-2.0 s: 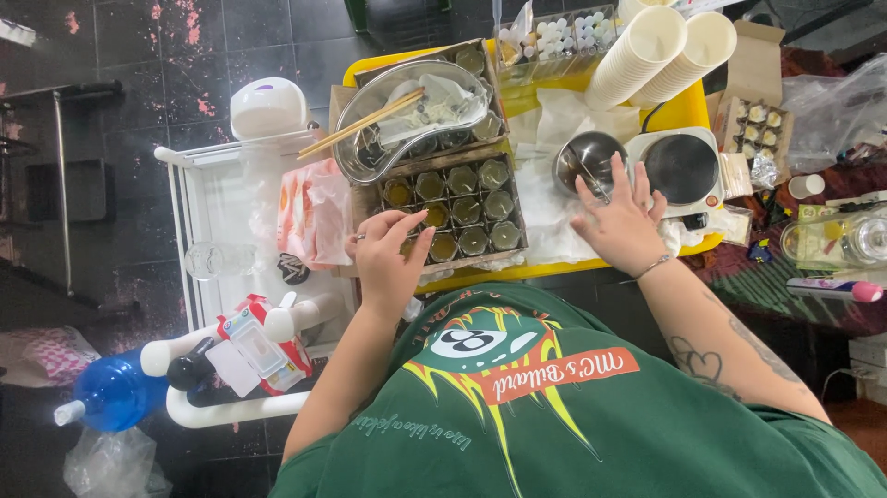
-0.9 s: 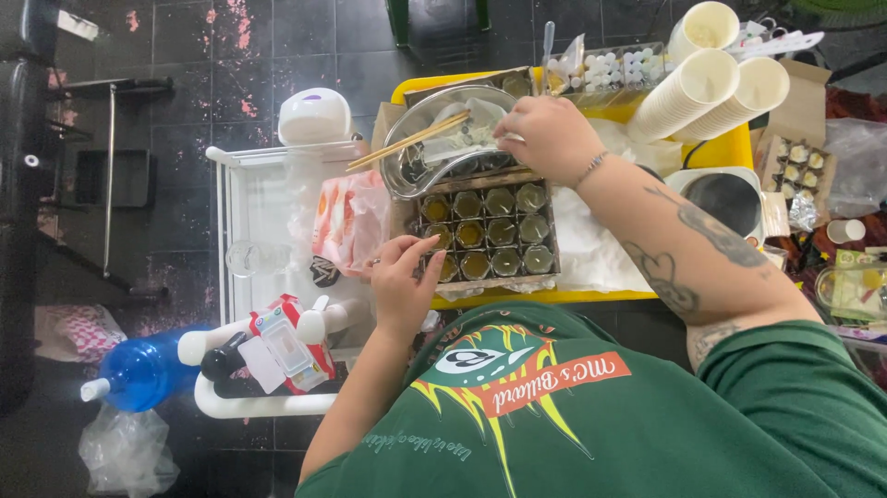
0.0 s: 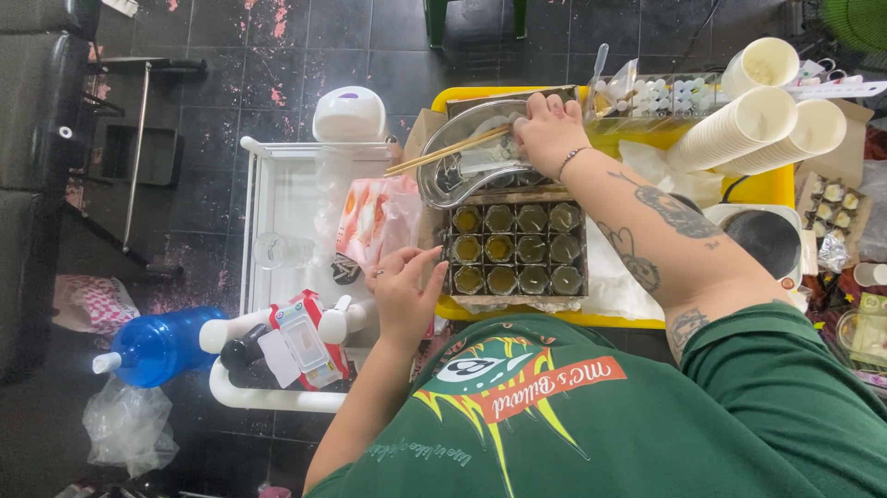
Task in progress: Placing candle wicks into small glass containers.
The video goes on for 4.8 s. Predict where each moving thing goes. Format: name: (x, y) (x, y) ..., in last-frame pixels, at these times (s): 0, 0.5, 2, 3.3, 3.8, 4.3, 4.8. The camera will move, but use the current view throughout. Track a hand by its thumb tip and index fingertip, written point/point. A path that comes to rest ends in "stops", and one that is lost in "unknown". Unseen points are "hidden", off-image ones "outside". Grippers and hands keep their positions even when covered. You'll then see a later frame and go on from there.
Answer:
short white candle wick: hidden hidden (525, 264) (514, 267) (498, 218) (503, 214) (480, 236)
left hand: (444, 268)/(437, 252) (443, 270)/(437, 252) (518, 266)/(518, 255) (510, 283)/(506, 271) (441, 271)/(454, 260) (445, 270)/(454, 260) (479, 251)/(475, 230)
right hand: (523, 156)/(521, 144) (521, 159)/(515, 151) (543, 268)/(537, 255) (525, 274)/(526, 261) (503, 217)/(508, 213) (508, 217)/(511, 216) (490, 238)/(493, 231)

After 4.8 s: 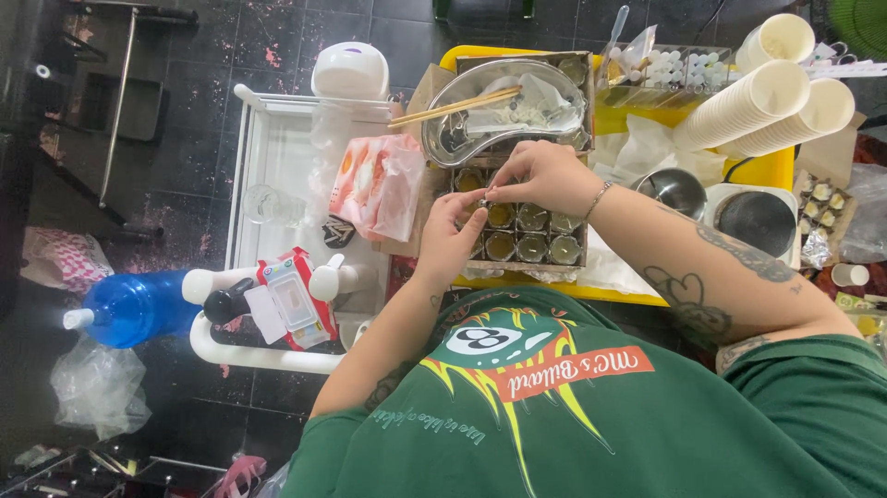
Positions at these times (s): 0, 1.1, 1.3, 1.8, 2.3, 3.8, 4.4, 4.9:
short white candle wick: (485, 198) (492, 194) (493, 194) (494, 199) (500, 188) stops
left hand: (483, 212)/(479, 193) (486, 209)/(489, 211) (488, 211)/(489, 211) (487, 211)/(487, 213) (482, 218)/(478, 211) (467, 224)/(461, 215) stops
right hand: (495, 199)/(498, 194) (504, 195)/(506, 189) (504, 194)/(504, 188) (506, 198)/(505, 191) (508, 190)/(511, 186) (506, 193)/(508, 186) (503, 188)/(505, 184) (516, 153)/(524, 149)

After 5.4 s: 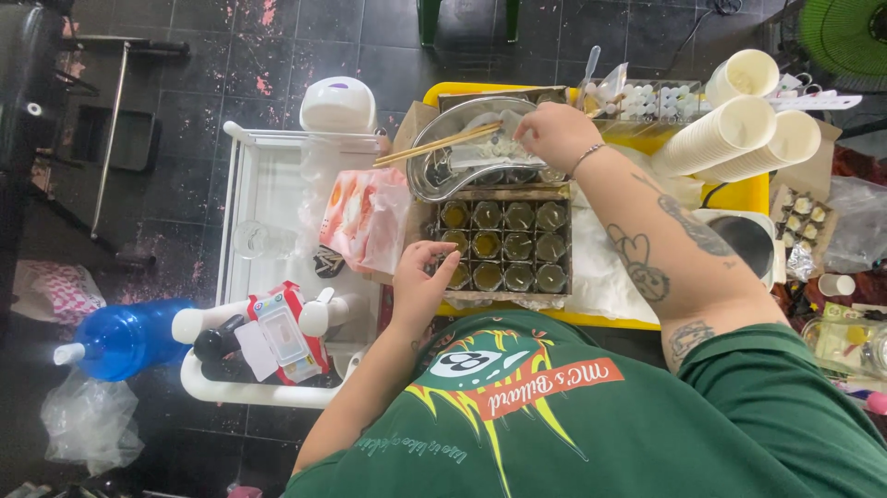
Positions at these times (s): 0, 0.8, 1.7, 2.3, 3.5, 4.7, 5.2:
left hand: (456, 257)/(452, 247) (492, 218)/(483, 209) (494, 218)/(485, 197) (426, 171)/(410, 154) (379, 174)/(377, 154) stops
right hand: (525, 146)/(518, 140) (539, 169)/(520, 170) (477, 158)/(468, 147) (485, 149)/(486, 140) (520, 139)/(516, 137) (502, 133)/(499, 131) (500, 132)/(496, 131)

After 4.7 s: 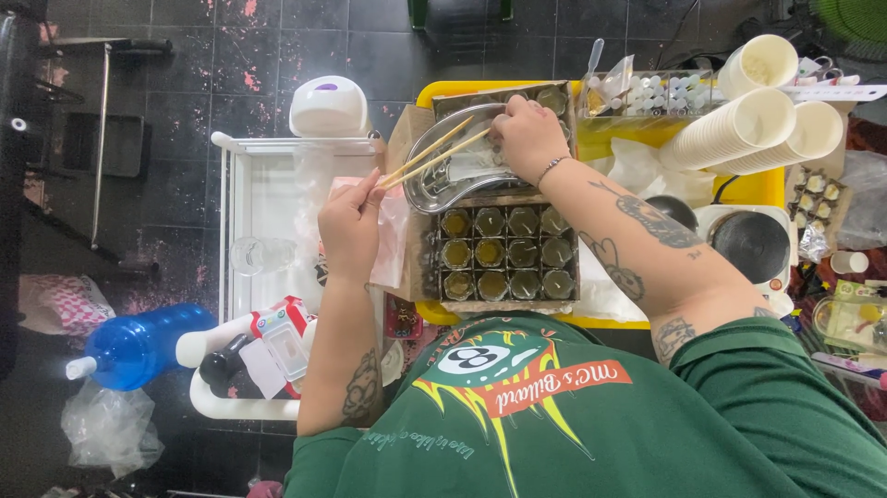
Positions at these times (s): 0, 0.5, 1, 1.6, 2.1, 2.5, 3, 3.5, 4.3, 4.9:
pair of wooden chopsticks: (434, 152) (428, 152) (428, 151) (428, 151) (432, 149) (433, 150) (431, 150) (446, 153) (434, 162) (447, 167)
short white candle wick: hidden hidden hidden hidden hidden hidden hidden (526, 127) (531, 206) (552, 260)
left hand: (380, 190)/(376, 169) (377, 188)/(370, 169) (377, 188)/(372, 169) (378, 188)/(374, 167) (383, 187)/(378, 167) (382, 187)/(378, 166) (384, 187)/(378, 167) (397, 181)/(393, 163) (441, 194)/(430, 180) (539, 265)/(537, 260)
right hand: (501, 137)/(497, 135) (498, 137)/(494, 136) (501, 135)/(497, 135) (504, 137)/(498, 132) (515, 137)/(505, 132) (506, 140)/(501, 138) (505, 136)/(505, 133) (537, 122)/(539, 120) (552, 205)/(560, 198) (571, 263)/(578, 254)

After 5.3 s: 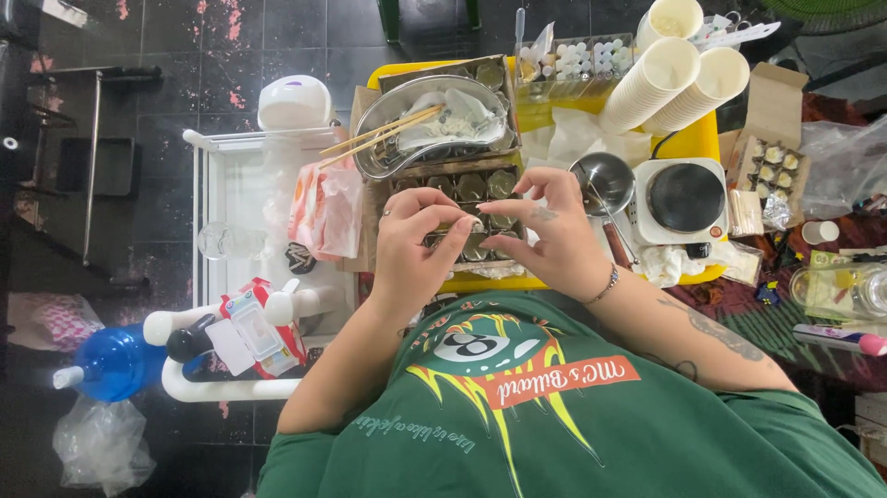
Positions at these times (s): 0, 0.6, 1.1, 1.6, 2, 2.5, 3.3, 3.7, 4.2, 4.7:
short white candle wick: (478, 217) (472, 232) (472, 241) (464, 243) (435, 227) (444, 216) stops
left hand: (467, 224)/(461, 220) (467, 238)/(462, 233) (465, 239)/(461, 236) (456, 242)/(452, 237) (430, 231)/(425, 229) (437, 218)/(434, 218) stops
right hand: (487, 246)/(487, 208) (476, 245)/(482, 225) (475, 254)/(481, 238) (475, 262)/(473, 238) (521, 231)/(521, 214) (540, 247)/(537, 232) (542, 252)/(539, 239) stops

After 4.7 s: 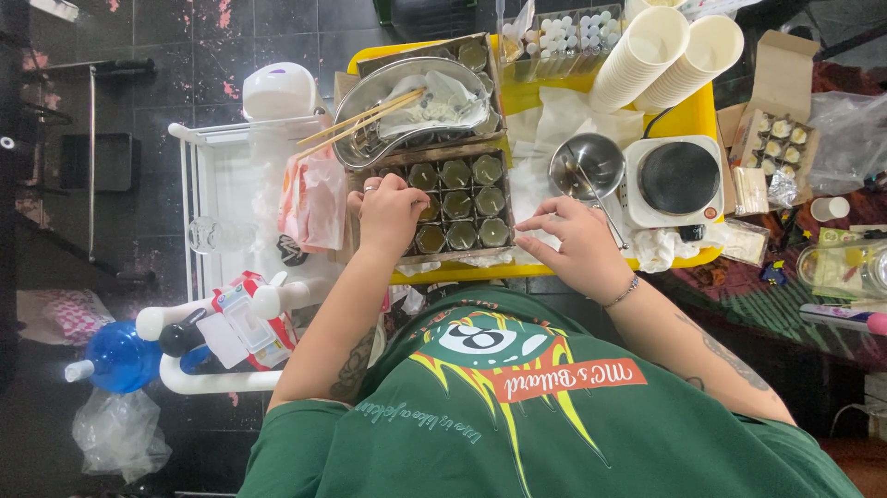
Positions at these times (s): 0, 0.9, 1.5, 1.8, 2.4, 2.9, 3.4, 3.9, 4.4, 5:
short white candle wick: hidden hidden hidden hidden hidden hidden (380, 125) (444, 157) (485, 212) (493, 218)
left hand: (424, 206)/(424, 205) (343, 188)/(349, 176) (322, 133)/(294, 116) (320, 118)/(301, 101) (310, 159)/(287, 144) (311, 177)/(279, 162) (348, 168)/(331, 149) (434, 172)/(428, 163) (476, 226)/(476, 214) (484, 229)/(480, 223)
right hand: (524, 246)/(522, 232) (490, 222)/(490, 209) (390, 143)/(399, 141) (386, 155)/(392, 147) (394, 161)/(395, 156) (384, 166)/(392, 157) (381, 121)/(391, 124) (456, 144)/(452, 149) (509, 202)/(489, 209) (500, 221)/(508, 197)

